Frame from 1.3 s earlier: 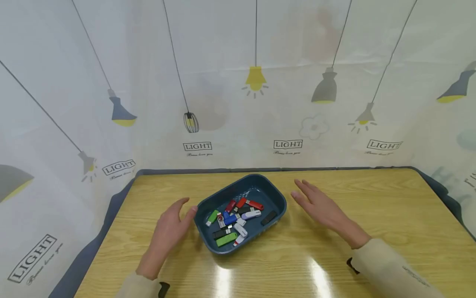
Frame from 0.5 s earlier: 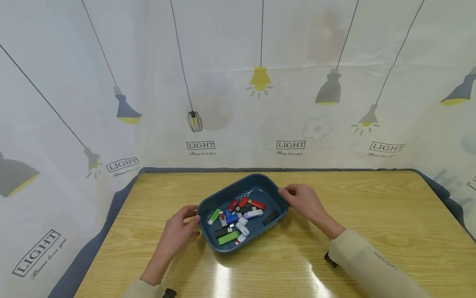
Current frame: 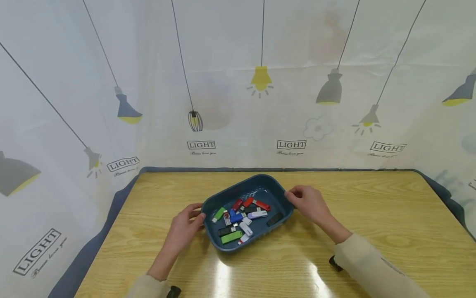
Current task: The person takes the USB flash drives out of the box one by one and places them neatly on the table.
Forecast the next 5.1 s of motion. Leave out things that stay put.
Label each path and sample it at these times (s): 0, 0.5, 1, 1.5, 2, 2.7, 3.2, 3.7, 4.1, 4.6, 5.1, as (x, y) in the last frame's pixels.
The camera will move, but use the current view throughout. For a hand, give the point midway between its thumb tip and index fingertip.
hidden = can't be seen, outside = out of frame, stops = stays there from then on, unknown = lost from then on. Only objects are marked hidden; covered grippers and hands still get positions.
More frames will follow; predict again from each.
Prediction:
dark teal plastic box: (248, 213) (271, 207) (281, 208) stops
bright red USB flash drive: (262, 204) (262, 204) (262, 204) (262, 204) (262, 204) (292, 203) (293, 200) (314, 193) (340, 200) (356, 213) (361, 219)
left hand: (207, 207) (227, 199) (237, 199) stops
right hand: (284, 192) (309, 197) (319, 201) (305, 189) (287, 197) (291, 203) (291, 200) (308, 194) (331, 200) (348, 212) (354, 216)

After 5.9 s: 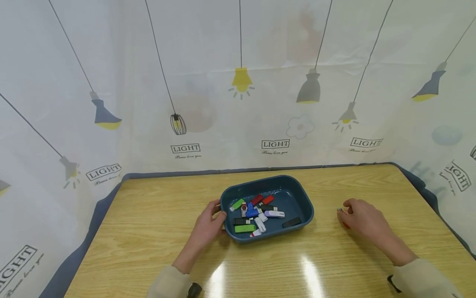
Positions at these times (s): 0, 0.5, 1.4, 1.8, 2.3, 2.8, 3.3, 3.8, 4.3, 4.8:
white and lavender USB flash drive: (274, 214) (274, 214) (274, 214) (274, 214) (272, 216) (275, 210) (286, 201) (308, 197) (331, 196) (348, 200)
right hand: (337, 207) (314, 191) (268, 208) (268, 212) (272, 214) (274, 208) (284, 201) (303, 198) (324, 196) (341, 199)

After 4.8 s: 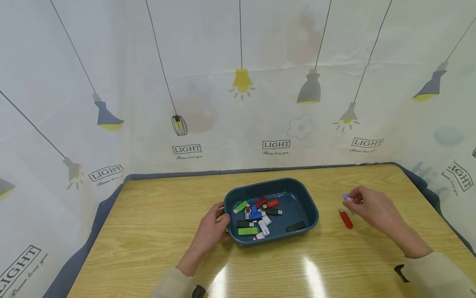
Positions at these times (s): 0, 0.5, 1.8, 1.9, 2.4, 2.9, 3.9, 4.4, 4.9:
white and lavender USB flash drive: (349, 199) (354, 209) (357, 217) stops
black USB flash drive: (296, 227) (296, 227) (296, 227) (296, 227) (296, 227) (296, 227) (296, 227) (288, 220) (286, 211)
right hand: (342, 199) (348, 205) (351, 212) (351, 208) (315, 200) (286, 214) (282, 216) (284, 218) (282, 211)

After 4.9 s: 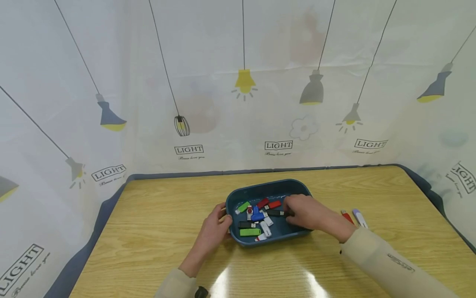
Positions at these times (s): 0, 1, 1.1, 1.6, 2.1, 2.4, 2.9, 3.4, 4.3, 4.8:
black USB flash drive: (289, 212) (319, 197) (326, 198) (351, 201) (364, 205) (369, 210) (371, 214) stops
right hand: (284, 213) (313, 196) (318, 195) (343, 196) (357, 198) (361, 202) (363, 208) (363, 210) (364, 210) (352, 193)

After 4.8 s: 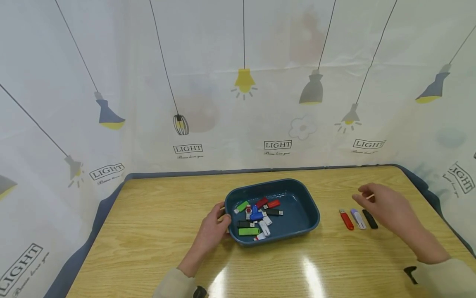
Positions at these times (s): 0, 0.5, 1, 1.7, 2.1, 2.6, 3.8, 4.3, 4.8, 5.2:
dark red USB flash drive: (261, 203) (261, 203) (261, 203) (261, 203) (260, 204) (258, 205) hidden (266, 201) (281, 196) (299, 195)
right hand: (350, 193) (319, 192) (286, 192) (258, 194) (254, 201) (257, 205) (261, 204) (266, 201) (279, 198) (293, 197)

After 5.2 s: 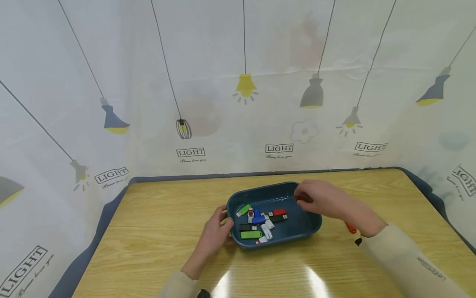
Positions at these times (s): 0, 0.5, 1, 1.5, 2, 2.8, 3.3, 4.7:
dark red USB flash drive: (300, 198) (329, 199) (357, 199) (381, 205) (386, 215) (385, 221) (387, 224) hidden
right hand: (295, 200) (321, 200) (346, 201) (369, 206) (375, 211) (377, 217) (378, 214) (324, 188)

